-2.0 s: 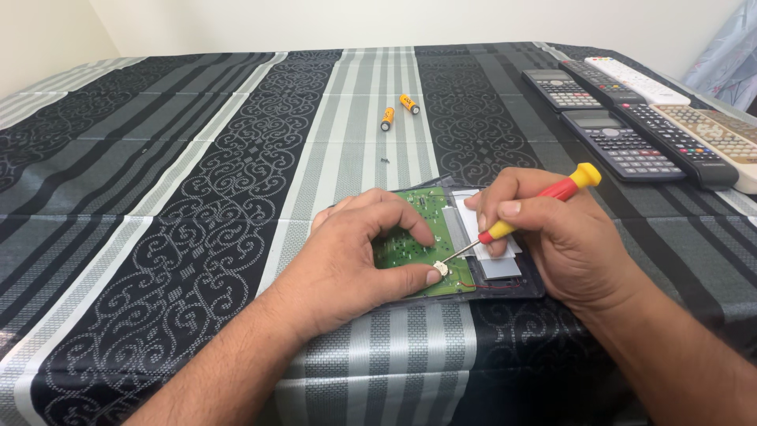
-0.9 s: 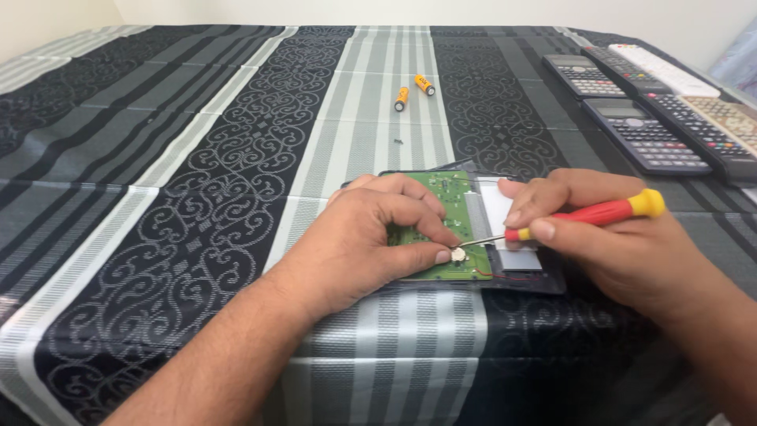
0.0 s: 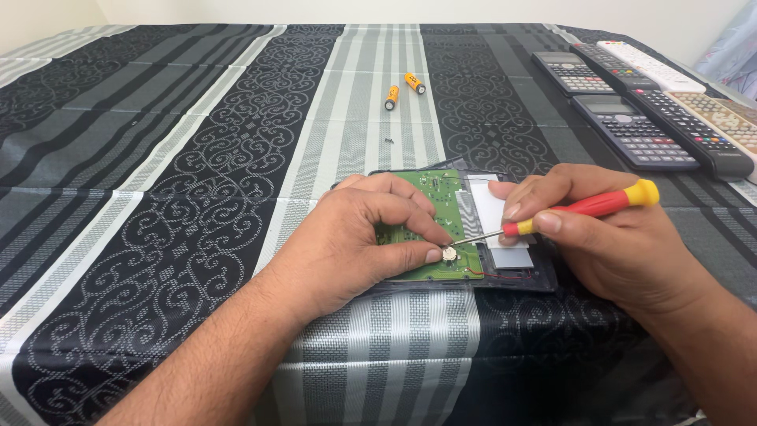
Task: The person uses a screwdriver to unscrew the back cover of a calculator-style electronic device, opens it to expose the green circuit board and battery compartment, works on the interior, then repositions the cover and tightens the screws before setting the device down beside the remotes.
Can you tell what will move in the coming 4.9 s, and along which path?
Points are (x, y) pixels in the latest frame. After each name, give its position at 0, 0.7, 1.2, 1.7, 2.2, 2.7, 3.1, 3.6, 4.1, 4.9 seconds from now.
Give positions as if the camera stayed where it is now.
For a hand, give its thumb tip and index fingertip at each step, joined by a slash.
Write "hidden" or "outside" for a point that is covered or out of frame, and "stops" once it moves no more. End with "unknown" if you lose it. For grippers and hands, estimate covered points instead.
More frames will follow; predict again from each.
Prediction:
red and yellow screwdriver: (565, 214) (562, 217) (567, 218) (574, 201) (602, 167) (579, 174) (568, 170) (553, 173) stops
calculator body with green circuit board: (446, 226) (445, 227) (447, 227) (448, 224) (447, 230) (442, 219) (466, 199) (473, 203) (471, 195) (468, 190)
dark plastic calculator back cover: (458, 286) (458, 286) (458, 286) (458, 286) (458, 286) (403, 296) (473, 267) stops
left hand: (444, 260)/(443, 251) (441, 259)/(437, 256) (443, 260)/(435, 259) (443, 256)/(436, 245) (434, 304)/(422, 175) (460, 253)/(388, 178) (451, 247)/(395, 188) (433, 227)/(411, 198) (444, 261)/(420, 190) (428, 245)/(415, 191)
right hand: (539, 222)/(526, 221) (535, 223)/(525, 228) (528, 225)/(516, 235) (545, 201)/(537, 209) (594, 139)/(556, 140) (542, 175)/(530, 153) (523, 179)/(535, 149) (509, 190)/(523, 151) (512, 185)/(517, 135) (516, 182)/(533, 144)

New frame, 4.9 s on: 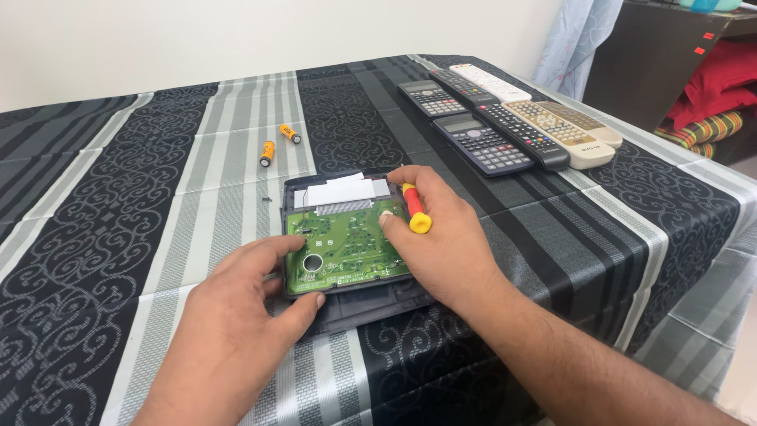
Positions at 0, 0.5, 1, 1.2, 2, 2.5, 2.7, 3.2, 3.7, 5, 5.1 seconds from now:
tiny black screws: (266, 199) (266, 199) hidden hidden hidden hidden (207, 164) hidden hidden hidden hidden
left hand: (317, 298)/(299, 244) (311, 262)/(288, 232) (277, 219)/(282, 182) (258, 213)/(262, 193) (248, 206)/(255, 204) (235, 195)/(234, 197) (207, 161)/(218, 167) (227, 182)/(230, 186) (239, 175)/(236, 177) (299, 198)/(297, 204) (285, 192)/(283, 197)

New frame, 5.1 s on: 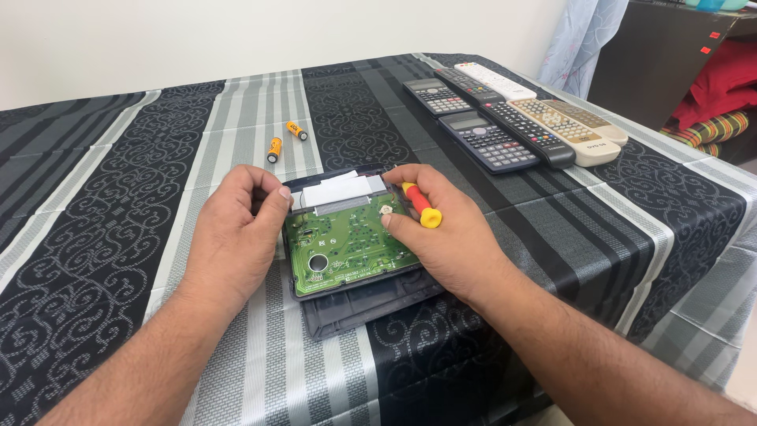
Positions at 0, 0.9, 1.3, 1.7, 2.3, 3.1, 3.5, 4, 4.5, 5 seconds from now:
red and yellow screwdriver: (416, 200) (422, 199) (429, 203) (427, 198) (417, 220) (425, 206) (437, 196) (441, 202) (432, 203) (434, 204)
calculator body with green circuit board: (350, 233) (350, 234) (350, 234) (349, 233) (337, 244) (340, 242) (346, 239) (346, 232) (350, 230) (356, 224)
dark plastic calculator back cover: (369, 302) (369, 302) (369, 302) (369, 302) (369, 302) (369, 302) (369, 302) (369, 302) (367, 287) (379, 293)
left hand: (287, 195)/(284, 200) (300, 218)/(310, 211) (312, 229)/(318, 216) (310, 225)/(319, 212) (335, 238)/(347, 217) (336, 238)/(344, 224) (326, 225)/(335, 210) (241, 184)/(244, 183) (289, 218)/(270, 217) (287, 203)/(274, 230)
right hand: (385, 221)/(387, 185) (388, 214)/(390, 183) (395, 208)/(382, 197) (390, 204)/(377, 193) (380, 235)/(362, 223) (388, 222)/(373, 215) (401, 210)/(386, 196) (408, 204)/(403, 191) (402, 207)/(405, 196) (403, 209)/(406, 195)

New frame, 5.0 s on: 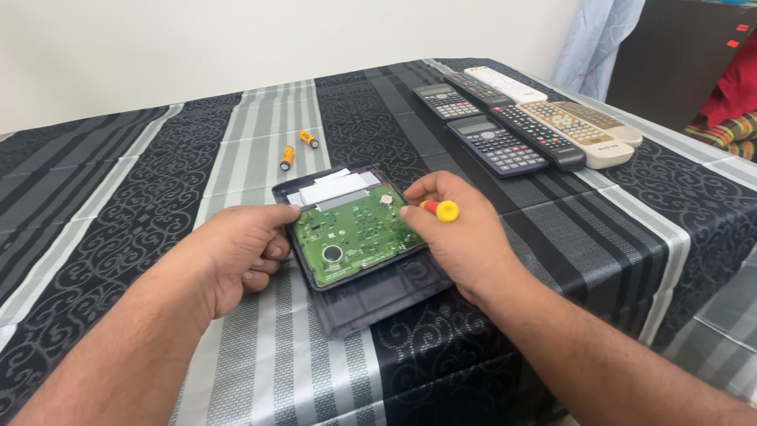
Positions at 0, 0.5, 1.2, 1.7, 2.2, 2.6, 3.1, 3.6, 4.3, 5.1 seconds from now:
red and yellow screwdriver: (434, 208) (444, 206) (486, 198) (442, 206) (469, 201) (514, 190) (522, 190) (517, 190) (416, 264) (445, 223)
calculator body with green circuit board: (354, 227) (341, 227) (353, 240) (332, 244) (312, 262) stops
dark plastic calculator back cover: (378, 293) (368, 290) (247, 242) (195, 226) (283, 187) (387, 199) (403, 185) (397, 190) (288, 235) (340, 221)
left hand: (295, 209)/(282, 234) (300, 199)/(300, 225) (198, 191)/(215, 212) (110, 184)/(132, 205) (207, 164)/(212, 192) (324, 176)/(334, 205) (260, 214)/(279, 199) (203, 183)/(236, 176) (267, 173)/(276, 184) (288, 181)/(293, 191)
right hand: (404, 214)/(408, 200) (409, 212)/(410, 196) (435, 200)/(434, 183) (411, 213)/(405, 200) (445, 170)/(423, 171) (458, 171)/(439, 156) (469, 167)/(458, 151) (466, 170)/(455, 157) (371, 265)/(333, 219) (400, 253)/(401, 197)

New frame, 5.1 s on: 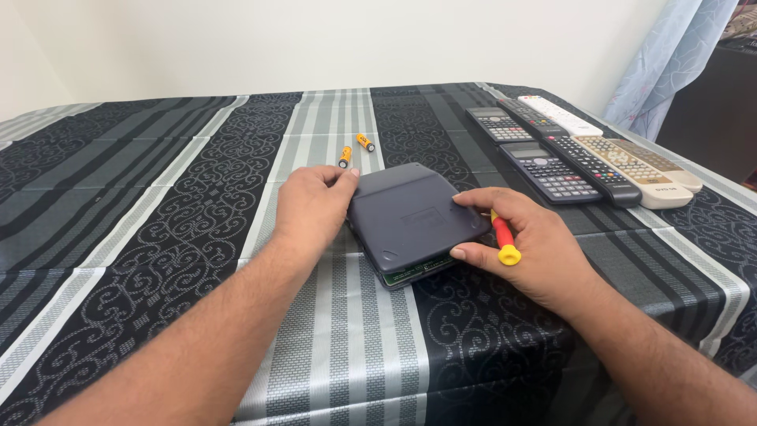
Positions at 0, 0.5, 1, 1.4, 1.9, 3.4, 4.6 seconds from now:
red and yellow screwdriver: (502, 233) (496, 245) (498, 241) (501, 238) (508, 235) (492, 245) (489, 242)
dark plastic calculator back cover: (414, 215) (416, 231) (415, 225) (418, 223) (425, 223) (417, 224) (411, 211)
left hand: (351, 176)/(350, 186) (367, 189)/(362, 194) (350, 190)/(350, 176) (354, 186)/(350, 168) (370, 202)/(369, 190) (375, 201)/(360, 188) (343, 167)/(353, 160)
right hand: (454, 256)/(459, 203) (451, 270)/(455, 214) (453, 260)/(458, 207) (461, 257)/(464, 212) (478, 256)/(467, 214) (454, 256)/(456, 212) (453, 260)/(458, 201)

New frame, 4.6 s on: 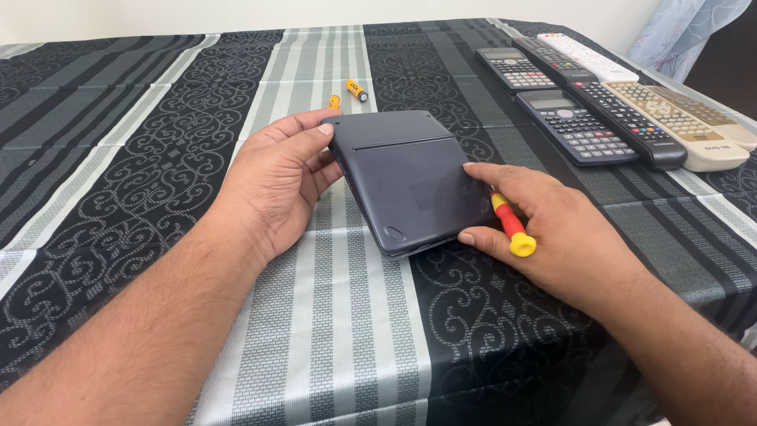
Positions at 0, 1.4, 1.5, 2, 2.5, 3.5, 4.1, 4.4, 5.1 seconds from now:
red and yellow screwdriver: (506, 218) (567, 137) (561, 141) (553, 146) (544, 161) (569, 245) (618, 188) (619, 23) (511, 15)
calculator body with green circuit board: (420, 247) (431, 188) (436, 190) (437, 192) (435, 200) (442, 231) (444, 225) (448, 225) (440, 223)
dark plastic calculator back cover: (412, 180) (433, 182) (438, 185) (439, 189) (436, 196) (442, 225) (444, 219) (448, 219) (440, 218)
left hand: (327, 124)/(341, 116) (361, 126)/(372, 84) (366, 129)/(379, 92) (386, 154)/(379, 97) (395, 172)/(376, 106) (394, 196)/(367, 173) (397, 197)/(374, 167) (394, 195)/(398, 170) (392, 195)/(384, 172)
right hand: (462, 238)/(469, 167) (513, 110)/(498, 118) (513, 108)/(492, 121) (505, 129)/(479, 130) (482, 160)/(474, 124) (506, 284)/(484, 208) (544, 172)/(516, 159) outside/(581, 36) outside/(497, 42)

